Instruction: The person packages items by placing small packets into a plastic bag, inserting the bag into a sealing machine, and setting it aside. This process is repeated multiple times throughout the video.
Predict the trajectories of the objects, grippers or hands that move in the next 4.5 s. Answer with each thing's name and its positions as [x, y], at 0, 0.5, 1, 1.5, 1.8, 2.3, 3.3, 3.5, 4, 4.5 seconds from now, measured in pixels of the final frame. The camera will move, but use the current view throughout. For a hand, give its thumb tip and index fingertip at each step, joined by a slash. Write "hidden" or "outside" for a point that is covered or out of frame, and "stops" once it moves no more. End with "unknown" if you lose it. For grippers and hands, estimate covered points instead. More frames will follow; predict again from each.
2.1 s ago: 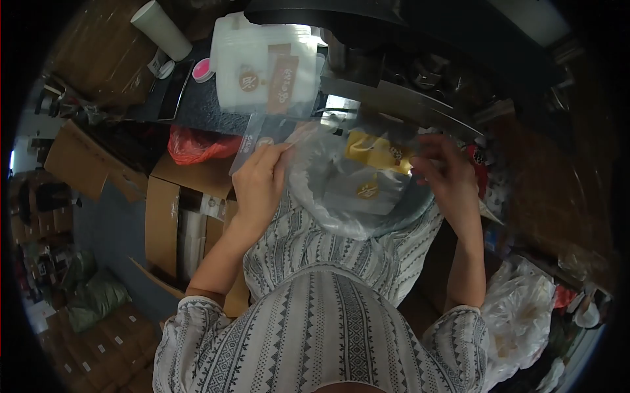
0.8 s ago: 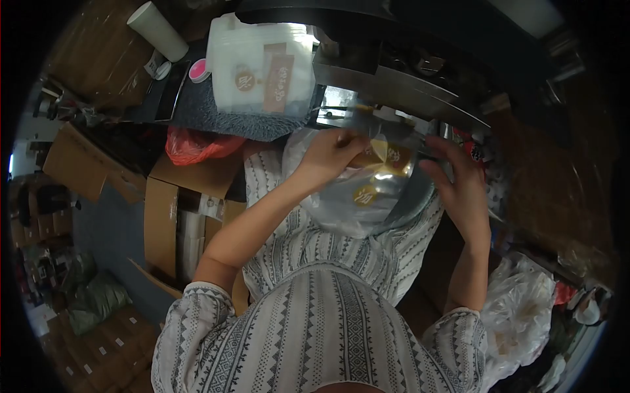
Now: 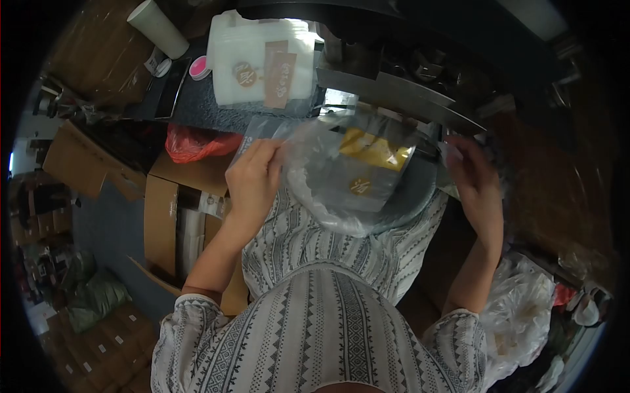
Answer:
clear printed pouch: [279, 142] [361, 180] [369, 168] [369, 168] hidden hidden hidden hidden hidden hidden
clear printed pouch: [264, 76] [264, 76] [267, 76] [284, 142] [357, 170] [374, 166] hidden hidden hidden hidden
clear printed pouch: hidden hidden hidden [264, 68] [264, 68] [264, 69] [369, 174] [374, 170] [373, 170] hidden
clear printed pouch: hidden hidden hidden hidden hidden hidden [266, 71] [266, 71] [263, 70] [272, 135]
white plastic spout: [450, 152] [389, 143] hidden hidden hidden hidden hidden hidden hidden hidden
left hand: [278, 153]/[279, 145] [350, 178]/[348, 172] [305, 115]/[289, 90] [288, 153]/[289, 145] [348, 175]/[349, 169] [301, 89]/[275, 63] [362, 160]/[358, 167] [364, 138]/[367, 150] [284, 88]/[268, 62] [274, 150]/[276, 140]
right hand: [449, 162]/[449, 144] [400, 152]/[402, 129] [474, 152]/[477, 140] [391, 159]/[396, 150] [395, 156]/[402, 138] [470, 146]/[471, 138] [424, 151]/[426, 131] [475, 139]/[481, 131] [465, 155]/[466, 140] [455, 168]/[454, 153]

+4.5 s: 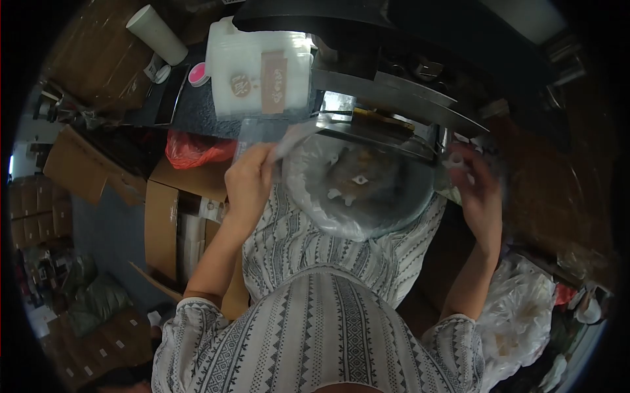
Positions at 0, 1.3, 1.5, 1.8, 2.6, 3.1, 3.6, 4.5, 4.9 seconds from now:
clear printed pouch: [271, 142] [365, 172] hidden hidden hidden hidden hidden hidden hidden
clear printed pouch: [260, 84] [269, 140] [299, 156] [356, 188] [368, 176] [370, 172] hidden hidden hidden
clear printed pouch: hidden [260, 80] [260, 80] [260, 80] [260, 80] [267, 114] [306, 157] [369, 172] [369, 172]
clear printed pouch: hidden hidden hidden hidden hidden [270, 87] [270, 87] [261, 117] [271, 140]
white plastic spout: hidden [393, 154] [357, 157] [404, 149] hidden hidden hidden hidden hidden
white plastic spout: hidden hidden hidden hidden hidden hidden [383, 159] [384, 132] [384, 122]
left hand: [272, 156]/[275, 147] [269, 151]/[269, 142] [294, 169]/[296, 161] [353, 176]/[350, 174] [367, 147]/[366, 154] [282, 138]/[276, 119] [309, 166]/[311, 158] [275, 140]/[272, 122] [278, 151]/[277, 146]
right hand: [451, 171]/[451, 157] [395, 166]/[396, 143] [363, 168]/[359, 145] [404, 161]/[405, 138] [443, 161]/[446, 150] [459, 146]/[464, 142] [394, 171]/[389, 155] [474, 176]/[477, 159] [459, 172]/[473, 155]

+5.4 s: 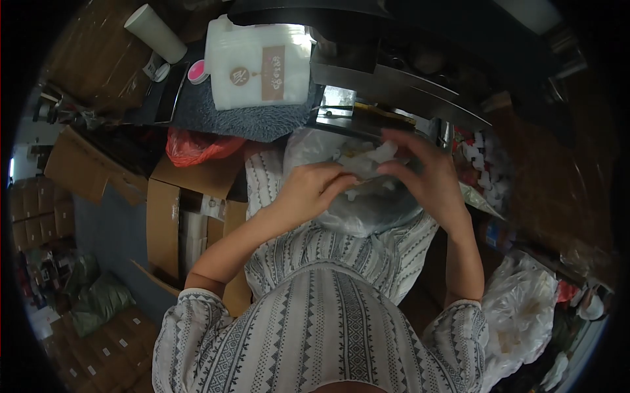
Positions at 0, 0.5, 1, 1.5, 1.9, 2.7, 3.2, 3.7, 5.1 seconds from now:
clear printed pouch: [349, 165] [368, 169] [368, 169] hidden hidden hidden hidden hidden hidden
clear printed pouch: [260, 74] [259, 74] [270, 141] [320, 161] [370, 175] hidden hidden hidden hidden
clear printed pouch: hidden hidden [261, 75] [261, 75] [261, 75] [302, 154] [338, 164] [372, 174] hidden
clear printed pouch: hidden hidden hidden hidden hidden [262, 76] [262, 76] [262, 76] [363, 182]
white plastic spout: hidden hidden [387, 151] [376, 158] [379, 145] [383, 117] hidden hidden hidden
white plastic spout: hidden hidden hidden hidden hidden [363, 142] [379, 159] hidden hidden
left hand: [350, 182]/[349, 175] [316, 107]/[295, 86] [276, 152]/[279, 144] [329, 180]/[330, 171] [370, 136]/[371, 145] [293, 164]/[294, 158] [334, 183]/[332, 176] [368, 140]/[370, 144] [357, 162]/[356, 167]
right hand: [382, 169]/[385, 141] [468, 153]/[472, 143] [384, 160]/[393, 131] [373, 173]/[374, 149] [473, 152]/[483, 140] [369, 151]/[380, 141] [378, 170]/[389, 159] [476, 151]/[484, 138] [420, 156]/[425, 128]

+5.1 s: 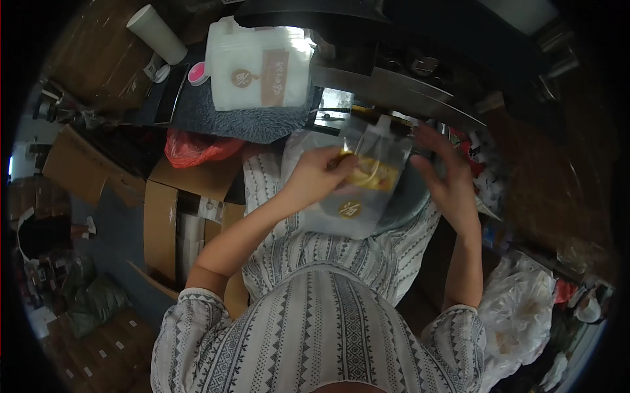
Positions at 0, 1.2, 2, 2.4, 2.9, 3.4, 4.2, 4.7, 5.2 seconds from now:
clear printed pouch: [261, 79] [341, 167] [364, 167] [364, 167] hidden hidden hidden hidden hidden
clear printed pouch: hidden [259, 76] [262, 114] [280, 139] [360, 182] [369, 170] hidden hidden hidden
clear printed pouch: hidden hidden hidden [260, 78] [260, 78] [267, 82] [312, 156] [353, 168] [366, 168]
white plastic spout: hidden [381, 156] [377, 141] [375, 133] hidden hidden hidden hidden hidden
white plastic spout: hidden hidden hidden [397, 153] [383, 132] hidden hidden hidden hidden
white plastic spout: hidden hidden hidden hidden hidden hidden [363, 156] [384, 153] [380, 148]
left hand: [354, 163]/[353, 169] [335, 180]/[335, 173] [274, 138]/[272, 121] [293, 155]/[293, 148] [349, 171]/[350, 167] [294, 119]/[286, 98] [317, 181]/[318, 173] [343, 180]/[341, 173] [316, 104]/[296, 80]
right hand: [416, 157]/[420, 129] [390, 164]/[383, 145] [471, 163]/[468, 150] [408, 165]/[405, 144] [411, 148]/[413, 128] [463, 160]/[463, 151] [378, 165]/[367, 149] [394, 158]/[387, 139] [467, 165]/[469, 157]

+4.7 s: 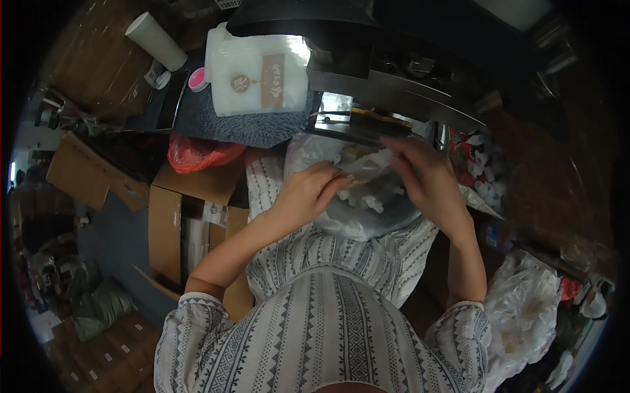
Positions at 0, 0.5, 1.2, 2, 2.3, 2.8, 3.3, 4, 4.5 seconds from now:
clear printed pouch: [352, 172] [366, 171] [366, 171] hidden hidden hidden hidden hidden hidden
clear printed pouch: [260, 83] [259, 82] [290, 147] [371, 171] [371, 171] hidden hidden hidden hidden
clear printed pouch: hidden hidden [259, 82] [260, 80] [263, 129] [327, 165] [365, 183] [373, 174] hidden
clear printed pouch: hidden hidden hidden hidden [262, 83] [262, 83] [262, 83] [263, 122] [290, 152]
white plastic spout: [384, 155] [380, 151] [375, 145] hidden hidden hidden hidden hidden hidden
white plastic spout: hidden hidden hidden hidden [455, 161] [374, 166] [387, 131] hidden hidden
left hand: [344, 183]/[342, 176] [316, 107]/[295, 84] [296, 158]/[295, 151] [311, 107]/[296, 93] [269, 150]/[267, 137] [338, 189]/[338, 180] [361, 164]/[359, 167] [277, 142]/[271, 124] [291, 161]/[293, 152]
right hand: [394, 160]/[387, 141] [469, 165]/[470, 157] [392, 161]/[395, 139] [471, 149]/[476, 138] [455, 172]/[460, 160] [382, 169]/[374, 152] [414, 154]/[418, 133] [465, 169]/[465, 153] [440, 167]/[439, 148]

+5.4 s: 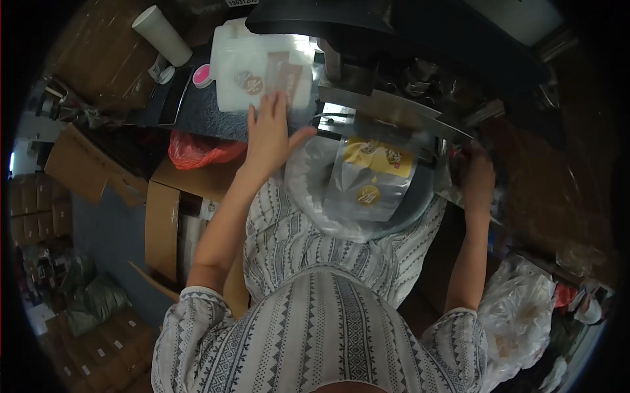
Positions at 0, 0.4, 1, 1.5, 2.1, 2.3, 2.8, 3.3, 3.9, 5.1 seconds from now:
clear printed pouch: [272, 86] [267, 126] [335, 165] [373, 177] [366, 176] hidden hidden hidden hidden hidden
clear printed pouch: hidden [264, 78] [264, 78] [264, 78] [285, 148] [324, 165] [373, 175] [371, 176] hidden hidden
clear printed pouch: hidden hidden hidden hidden [270, 96] [270, 96] [270, 96] [267, 129] [345, 176] hidden
clear printed pouch: hidden hidden hidden hidden hidden hidden hidden [265, 79] [265, 79] [324, 163]
white plastic spout: hidden [466, 171] [380, 165] hidden hidden hidden hidden hidden hidden hidden
white plastic spout: hidden hidden hidden [476, 148] [395, 154] [374, 167] hidden hidden hidden hidden
white plastic spout: hidden hidden hidden hidden hidden hidden hidden [463, 166] [378, 171] hidden
left hand: [307, 129]/[295, 103] [268, 149]/[271, 134] [325, 186]/[329, 178] [365, 148]/[364, 151] [286, 160]/[287, 152] [313, 176]/[315, 169] [374, 144]/[374, 149] [265, 148]/[266, 139] [342, 189]/[343, 182] [325, 183]/[327, 178]
right hand: [465, 160]/[467, 150] [465, 173]/[465, 160] [374, 178]/[388, 168] [471, 149]/[478, 138] [398, 166]/[401, 151] [382, 174]/[375, 160] [462, 156]/[472, 139] [461, 173]/[464, 158] [388, 179]/[376, 152] [373, 175]/[371, 150]

